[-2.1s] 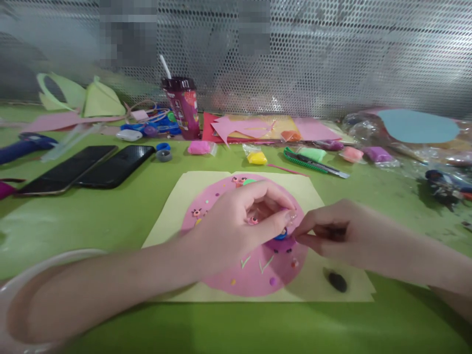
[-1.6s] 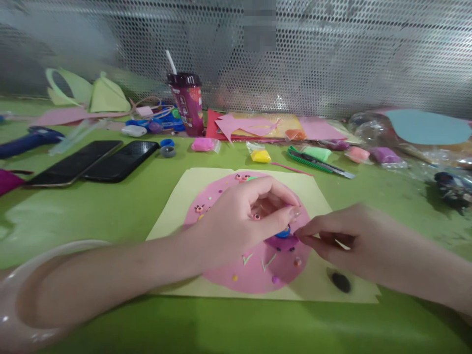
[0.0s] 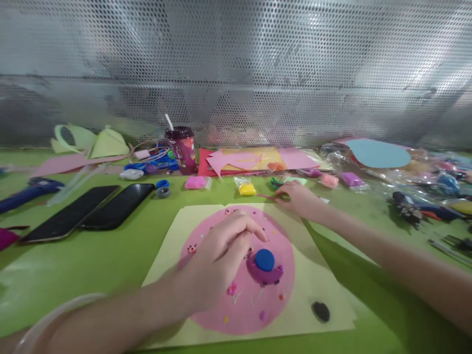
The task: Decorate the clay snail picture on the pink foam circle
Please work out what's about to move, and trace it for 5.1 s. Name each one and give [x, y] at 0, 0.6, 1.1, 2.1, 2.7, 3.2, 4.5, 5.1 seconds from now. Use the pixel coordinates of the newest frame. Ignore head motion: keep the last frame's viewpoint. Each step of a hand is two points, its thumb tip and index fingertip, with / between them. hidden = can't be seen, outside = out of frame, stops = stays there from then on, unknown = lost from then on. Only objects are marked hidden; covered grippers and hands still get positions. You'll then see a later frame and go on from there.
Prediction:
pink plastic clay sculpting tool: [273, 198] [295, 190] [313, 239] [306, 228] [303, 243] [300, 243] [294, 238] [295, 236]
left hand: [246, 231]/[263, 244] [260, 259]/[270, 264] [266, 281]/[270, 286] [268, 283]/[262, 292] [272, 297]/[265, 295] [272, 294]/[263, 294] [277, 292]/[267, 290] [275, 291]/[269, 287]
right hand: [272, 198]/[274, 195] [299, 188]/[284, 181] [292, 224]/[307, 250] [292, 229]/[299, 235] [287, 246]/[302, 265] [285, 245]/[302, 266] [279, 239]/[296, 253] [282, 233]/[295, 247]

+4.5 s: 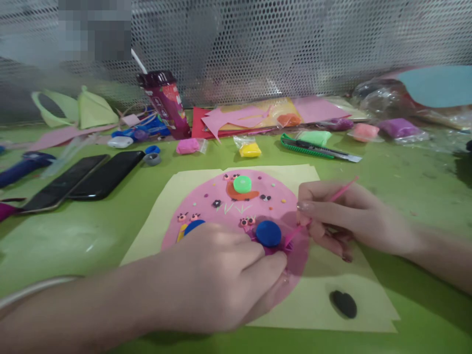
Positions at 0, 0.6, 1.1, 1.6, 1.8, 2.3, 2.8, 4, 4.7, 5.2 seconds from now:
pink plastic clay sculpting tool: [322, 208] [323, 205] [350, 210] [363, 224] [364, 231] [363, 232] [363, 232] [354, 231] [357, 223] [370, 243]
left hand: [288, 280]/[274, 269] [285, 277]/[277, 266] [282, 282]/[270, 274] [272, 285]/[283, 274] [275, 285]/[277, 276] [279, 286]/[284, 276] [281, 282]/[286, 269] [274, 275]/[277, 270] [277, 262]/[281, 255] [278, 274]/[271, 280]
right hand: [293, 209]/[318, 227] [297, 200]/[318, 220] [310, 200]/[336, 231] [321, 207]/[345, 250] [316, 215]/[343, 259] [319, 215]/[344, 257] [319, 213]/[344, 255] [312, 216]/[342, 255] [314, 210]/[338, 245] [319, 231]/[332, 260]

